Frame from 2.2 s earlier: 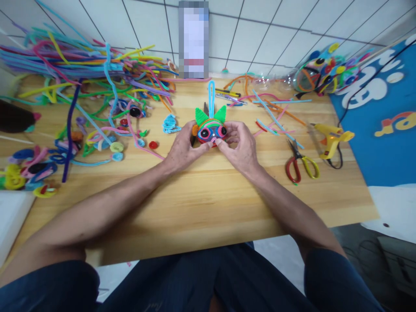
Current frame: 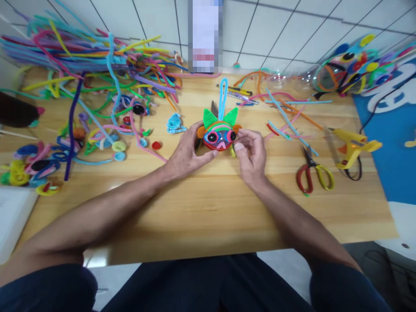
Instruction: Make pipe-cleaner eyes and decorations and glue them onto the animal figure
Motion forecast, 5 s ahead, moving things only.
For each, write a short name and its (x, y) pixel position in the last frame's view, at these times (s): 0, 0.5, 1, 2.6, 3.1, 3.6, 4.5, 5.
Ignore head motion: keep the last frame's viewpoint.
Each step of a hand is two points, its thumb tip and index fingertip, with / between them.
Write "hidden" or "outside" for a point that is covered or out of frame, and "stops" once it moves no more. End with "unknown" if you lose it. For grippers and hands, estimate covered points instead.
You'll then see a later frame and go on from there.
right hand: (236, 145)/(238, 133) (234, 146)/(237, 144) (237, 141)/(242, 135) (228, 150)/(230, 140) (237, 148)/(239, 138) (233, 150)/(233, 141) (230, 150)/(229, 140) (231, 149)/(231, 138)

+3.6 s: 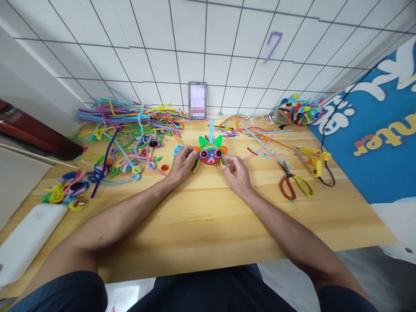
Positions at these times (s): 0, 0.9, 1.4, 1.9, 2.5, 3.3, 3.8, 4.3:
left hand: (199, 151)/(198, 152) (198, 151)/(198, 148) (196, 151)/(197, 147) (194, 150)/(194, 146) (224, 177)/(228, 168) (246, 221)/(249, 233) (251, 254)/(250, 262) (251, 248)/(251, 256)
right hand: (224, 166)/(223, 160) (221, 167)/(220, 160) (222, 166)/(221, 158) (223, 165)/(222, 160) (241, 196)/(239, 191) unknown

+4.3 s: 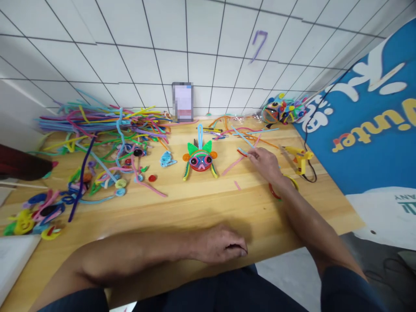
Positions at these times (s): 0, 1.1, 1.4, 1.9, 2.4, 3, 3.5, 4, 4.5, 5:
light blue pipe cleaner: (248, 144) (248, 144) (248, 144) (248, 144) (256, 149) (264, 136) (308, 139) (256, 206) (251, 227) (226, 245)
right hand: (249, 155)/(247, 155) (267, 142)/(263, 144) (262, 152)/(259, 153) (271, 155)/(270, 154) (257, 148)/(254, 150) (266, 135)/(266, 134) (275, 137)/(271, 137) (256, 198)/(249, 197) (275, 208)/(266, 208) (232, 221)/(231, 226)

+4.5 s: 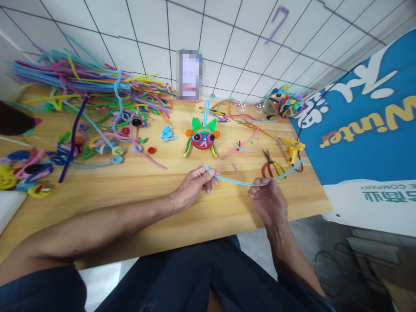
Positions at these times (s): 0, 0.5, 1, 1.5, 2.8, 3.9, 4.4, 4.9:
light blue pipe cleaner: (260, 185) (229, 205) (225, 207) (222, 205) (226, 182) (228, 171) (234, 164) (236, 175)
left hand: (218, 171)/(216, 178) (221, 177)/(219, 179) (222, 178)/(221, 179) (221, 176)/(217, 182) (230, 197)/(220, 196) (225, 193)/(213, 202) (219, 175)/(211, 185) (218, 169)/(220, 182)
right hand: (272, 183)/(262, 184) (229, 195)/(227, 200) (223, 197)/(225, 208) (220, 192)/(222, 200) (229, 155)/(233, 164) (236, 148)/(238, 158) (251, 150)/(252, 156) (246, 177)/(245, 180)

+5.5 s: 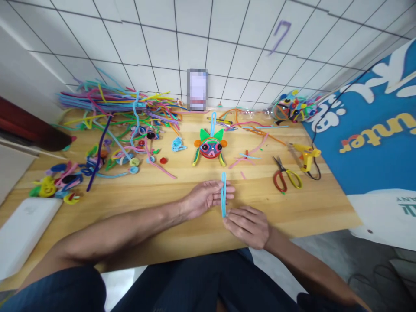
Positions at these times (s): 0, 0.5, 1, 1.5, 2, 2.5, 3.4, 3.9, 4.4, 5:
light blue pipe cleaner: (224, 196) (217, 195) (226, 190) (237, 185) (263, 132) stops
left hand: (225, 185)/(231, 186) (229, 185)/(226, 188) (230, 191)/(225, 201) (232, 196)/(224, 207) (231, 199)/(225, 209) (231, 205)/(230, 212) (197, 134)/(200, 144) (140, 114)/(143, 100) (143, 119)/(143, 107) (145, 121)/(137, 103)
right hand: (228, 225)/(223, 228) (236, 194)/(234, 188) (230, 181)/(233, 189) (251, 171)/(255, 178) (282, 143)/(284, 140) (256, 149)/(254, 149) (256, 152)/(253, 152) (257, 152)/(254, 152) (258, 150)/(255, 151) (165, 111)/(170, 115)

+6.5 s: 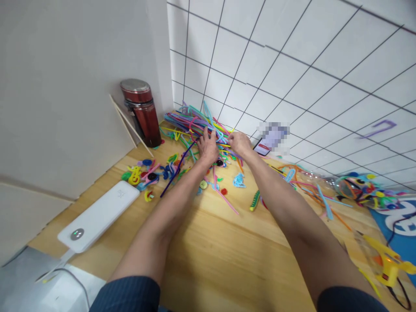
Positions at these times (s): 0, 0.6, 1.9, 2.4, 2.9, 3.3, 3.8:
wavy light blue pipe cleaner: (221, 137) (221, 136) (233, 128) (224, 117) (224, 116) (219, 115) (215, 124)
red pipe cleaner: hidden hidden hidden hidden (223, 139) (225, 138) (256, 174)
left hand: (213, 146)/(215, 131) (215, 143)/(217, 139) (216, 144)/(220, 140) (213, 140)/(217, 137) (213, 142)/(218, 138) (213, 140)/(216, 137) (214, 138)/(216, 135)
right hand: (230, 141)/(226, 140) (227, 142)/(224, 142) (228, 144)/(223, 143) (228, 144)/(223, 140) (227, 144)/(223, 141) (227, 142)/(226, 143) (292, 200)/(287, 207)

